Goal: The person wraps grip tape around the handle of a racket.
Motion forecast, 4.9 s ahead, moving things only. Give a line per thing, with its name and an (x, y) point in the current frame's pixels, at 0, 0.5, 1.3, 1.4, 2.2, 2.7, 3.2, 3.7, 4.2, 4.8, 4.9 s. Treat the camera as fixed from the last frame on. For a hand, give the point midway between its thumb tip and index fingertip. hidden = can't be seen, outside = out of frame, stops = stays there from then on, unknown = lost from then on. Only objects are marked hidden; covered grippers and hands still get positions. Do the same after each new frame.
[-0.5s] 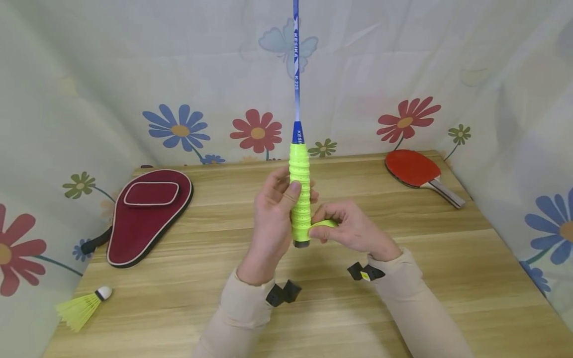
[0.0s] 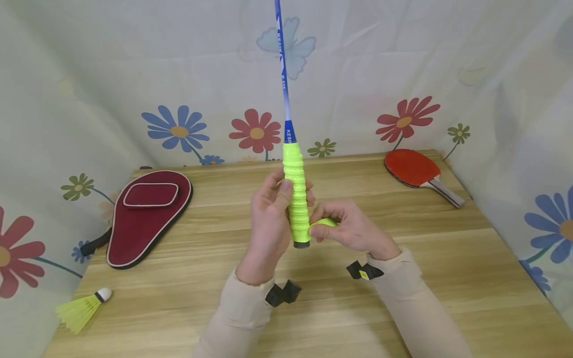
left hand: (288, 172) (285, 173) (299, 174) (300, 177) (288, 176) (288, 175) (286, 174) (297, 181) (294, 178) stops

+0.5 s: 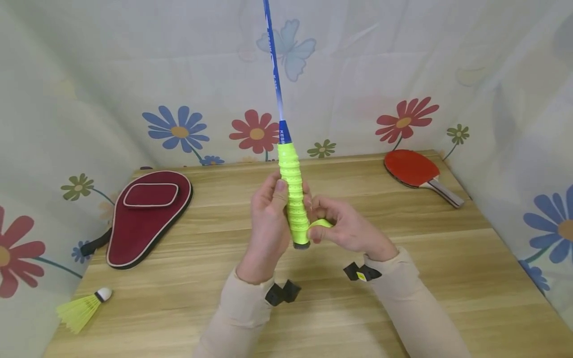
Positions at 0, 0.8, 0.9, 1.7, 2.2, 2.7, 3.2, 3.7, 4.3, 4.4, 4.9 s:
left hand: (285, 173) (299, 174) (300, 177) (289, 176) (288, 175) (286, 174) (297, 181) (294, 178) (292, 177) (291, 176) (294, 183)

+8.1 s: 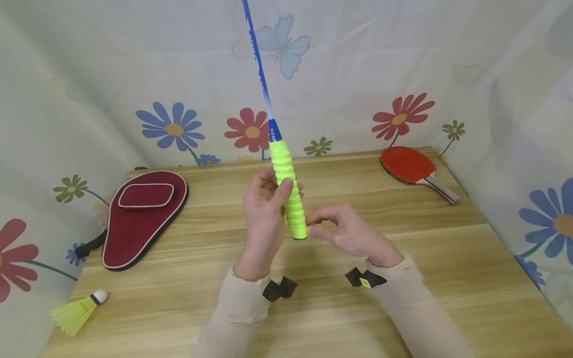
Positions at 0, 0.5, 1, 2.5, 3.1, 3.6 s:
blue badminton racket: (275, 132) (265, 132) (262, 133) (271, 135) (279, 140) (289, 142)
neon yellow grip tape: (300, 229) (295, 229) (293, 230) (296, 240) (299, 246) (298, 249)
left hand: (282, 174) (273, 171) (270, 169) (277, 171) (285, 177) (293, 183)
right hand: (296, 230) (293, 229) (286, 230) (294, 240) (293, 243) (294, 246)

